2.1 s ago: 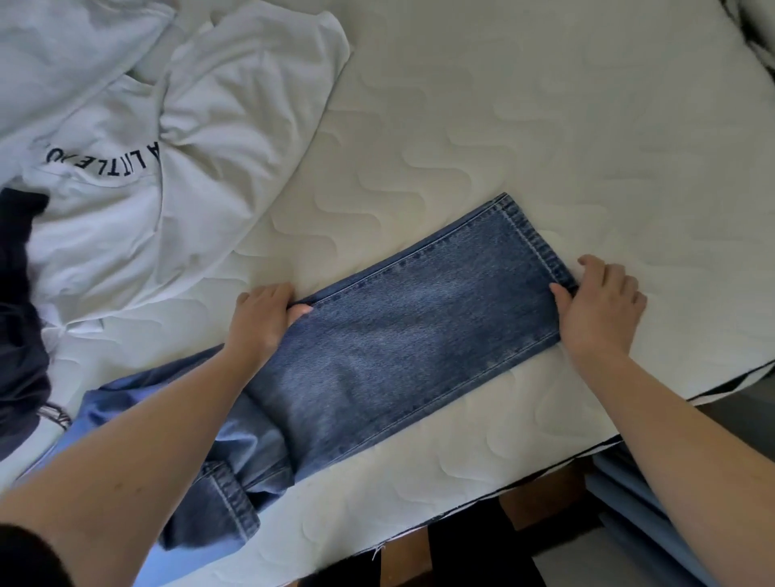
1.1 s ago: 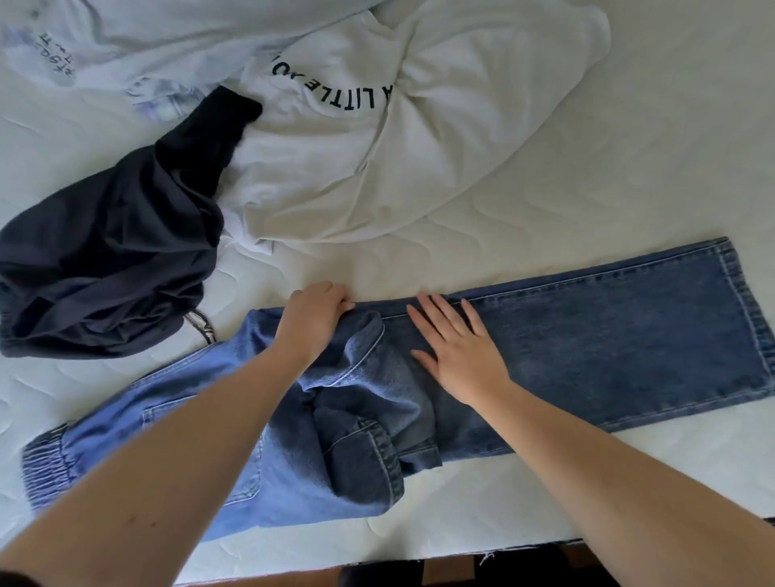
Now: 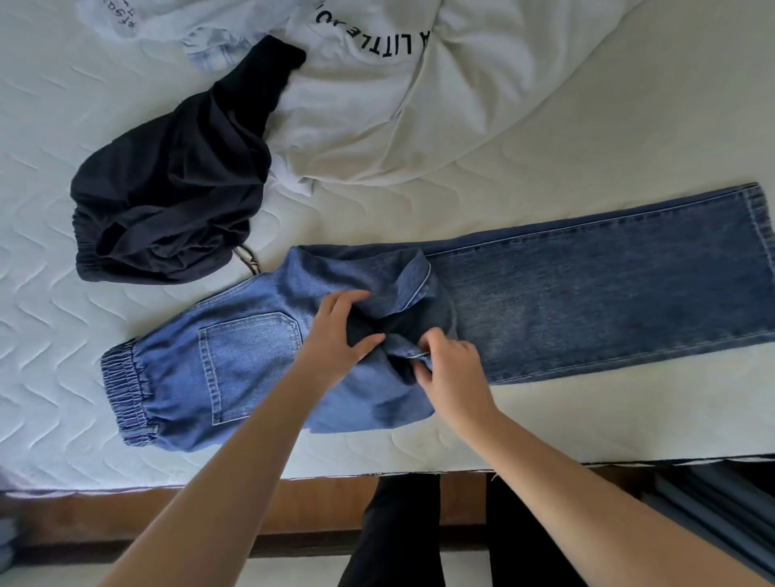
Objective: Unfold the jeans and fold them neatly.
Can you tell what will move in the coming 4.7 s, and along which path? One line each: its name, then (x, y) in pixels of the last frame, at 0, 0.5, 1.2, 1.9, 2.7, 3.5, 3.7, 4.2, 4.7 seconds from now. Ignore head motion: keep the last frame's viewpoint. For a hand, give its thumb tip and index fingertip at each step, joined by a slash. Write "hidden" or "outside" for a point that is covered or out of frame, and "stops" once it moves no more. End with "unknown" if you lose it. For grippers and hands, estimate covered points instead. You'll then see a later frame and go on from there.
blue denim jeans: (406, 329) (469, 346) (604, 316) (612, 309) (608, 318) (535, 301) (474, 315) (459, 324) (438, 310)
left hand: (381, 335)/(368, 295) (530, 332)/(529, 306) outside (759, 174)/(774, 172) (749, 205)/(730, 177) (617, 287)/(632, 250) (532, 321)/(532, 282) (407, 325)/(396, 289) (313, 262)/(299, 241)
right hand: (416, 359)/(423, 350) (557, 299)/(576, 275) outside outside (771, 315)/outside (718, 307)/(737, 281) (580, 309)/(592, 271) (601, 289)/(631, 260) (364, 307)/(368, 267)

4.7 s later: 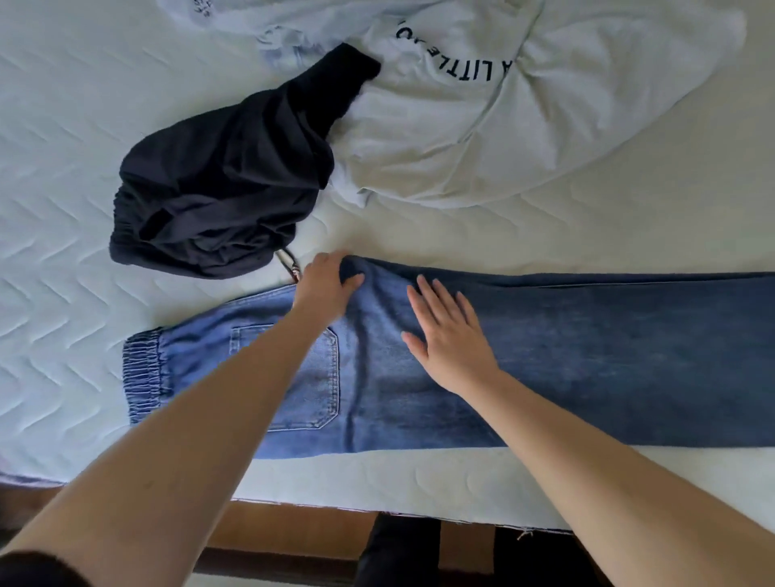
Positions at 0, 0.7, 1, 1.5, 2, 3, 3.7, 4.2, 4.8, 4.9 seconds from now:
blue denim jeans: (484, 345) (438, 377) (448, 376) (480, 371) (453, 373) (439, 377) (458, 363) (458, 369) (423, 368) (419, 366)
left hand: (358, 276)/(344, 251) (362, 316)/(377, 300) (353, 353)/(371, 342) (366, 371)/(376, 343) (376, 339)/(373, 300) (406, 355)/(411, 314) (411, 314)/(403, 277) (410, 315)/(403, 276) (314, 329)/(307, 295) (300, 321)/(296, 297)
right hand: (408, 332)/(415, 289) (427, 350)/(434, 310) (463, 341)/(462, 317) (395, 347)/(398, 310) (527, 311)/(546, 272) (444, 331)/(446, 295) (485, 340)/(485, 304) (443, 330)/(445, 293) (431, 324)/(446, 285) (389, 339)/(395, 299)

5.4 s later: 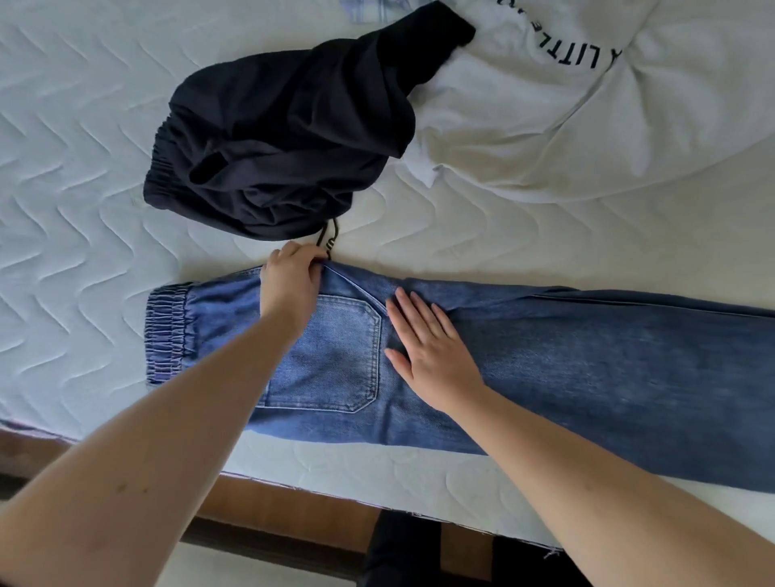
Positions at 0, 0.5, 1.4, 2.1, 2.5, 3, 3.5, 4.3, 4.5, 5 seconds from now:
blue denim jeans: (472, 363) (468, 368) (528, 386) (592, 382) (652, 398) (501, 398) (411, 362) stops
left hand: (311, 266)/(320, 254) (414, 334)/(419, 292) (628, 367)/(632, 338) (711, 418)/(722, 369) (729, 335)/(751, 346) (547, 266)/(577, 283) (405, 304)/(429, 325) (434, 310)/(398, 294) (434, 303)/(399, 288) (431, 298)/(419, 283)
right hand: (390, 345)/(394, 301) (480, 331)/(488, 289) outside outside outside (591, 365)/(591, 303) (439, 369)/(430, 328) (500, 350)/(508, 304) (510, 343)/(520, 296) (530, 313)/(528, 285)

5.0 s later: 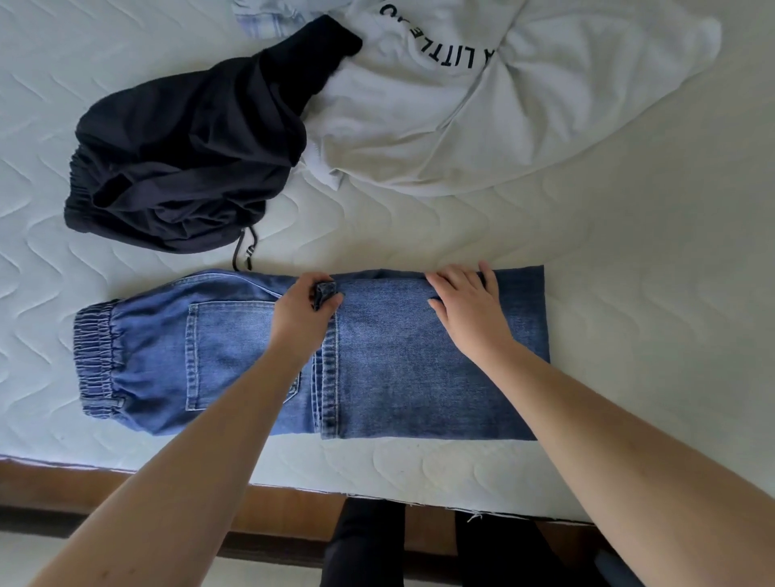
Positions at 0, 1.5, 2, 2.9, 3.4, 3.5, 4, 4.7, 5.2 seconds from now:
blue denim jeans: (333, 357) (327, 355) (322, 353) (328, 353) (332, 358) (332, 358) (330, 357) (297, 371) (407, 395)
left hand: (341, 293)/(331, 281) (377, 303)/(361, 274) (406, 319)/(403, 277) (355, 399)/(341, 354) (254, 360)/(240, 319) (203, 351)/(182, 314) (115, 358)/(97, 363) (66, 449)/(123, 387) (379, 403)/(375, 369)
right hand: (434, 298)/(432, 273) (473, 276)/(489, 263) (455, 312)/(467, 276) (499, 407)/(510, 366) (344, 355)/(340, 308) (331, 345)/(329, 298) (328, 342)/(325, 296) (350, 337)/(327, 295) (430, 310)/(415, 298)

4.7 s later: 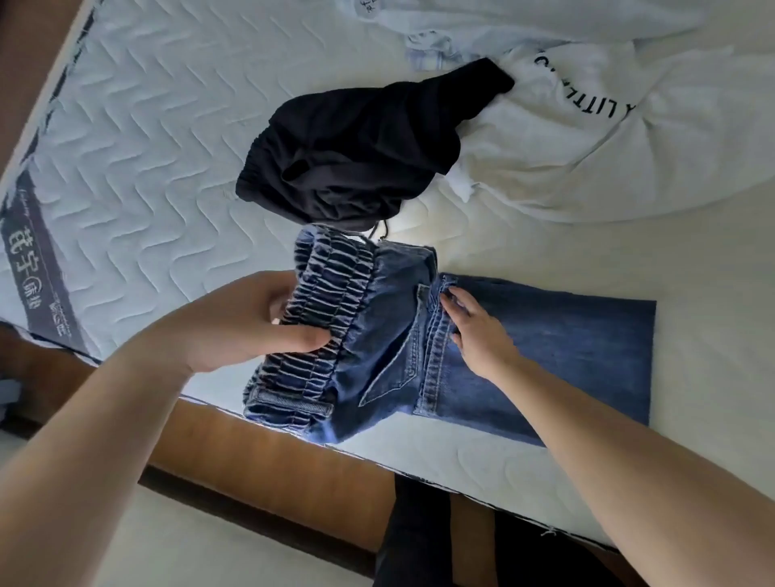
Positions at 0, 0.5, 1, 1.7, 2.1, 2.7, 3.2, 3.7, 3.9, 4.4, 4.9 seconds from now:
blue denim jeans: (430, 345) (571, 371) (539, 362) (530, 367) (530, 366) (538, 361) (524, 364) (529, 363) stops
left hand: (331, 341)/(343, 313) (572, 362)/(552, 340) (644, 381)/(618, 367) (549, 305)/(533, 289) (545, 294)/(529, 293) (529, 347)/(529, 308) (455, 381)/(457, 345) (496, 298)/(491, 275) (495, 310)/(487, 282) (494, 285)/(480, 290) (478, 299)/(471, 270)
right hand: (458, 332)/(444, 291) (555, 317)/(540, 304) (687, 321)/(640, 329) (628, 347)/(630, 342) (616, 359)/(632, 347) (599, 360)/(619, 327) (580, 375)/(595, 339) (524, 303)/(531, 274) (526, 301)/(528, 293) (532, 293)/(538, 302) (494, 314)/(505, 285)

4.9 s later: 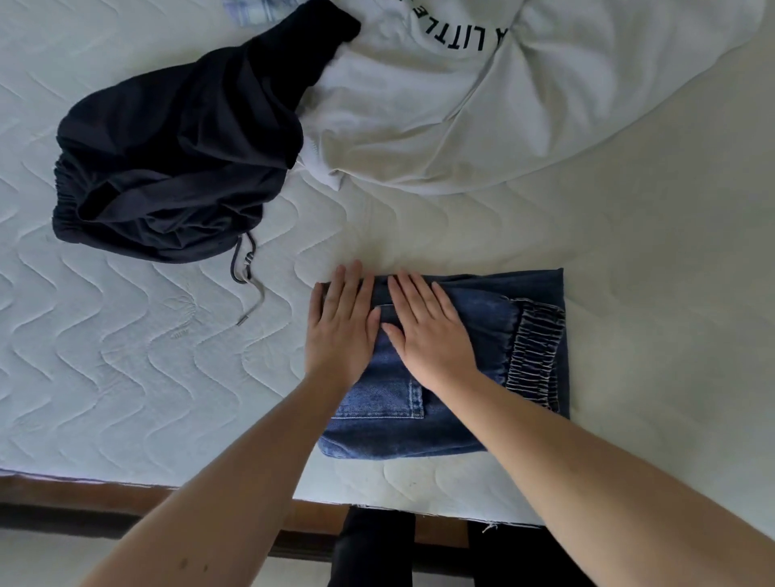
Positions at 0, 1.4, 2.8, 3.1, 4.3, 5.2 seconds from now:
blue denim jeans: (442, 363) (465, 412) hidden hidden outside (94, 367)
left hand: (369, 306)/(358, 272) (340, 417)/(319, 384) unknown
right hand: (389, 321)/(399, 281) (578, 400)/(618, 370) unknown

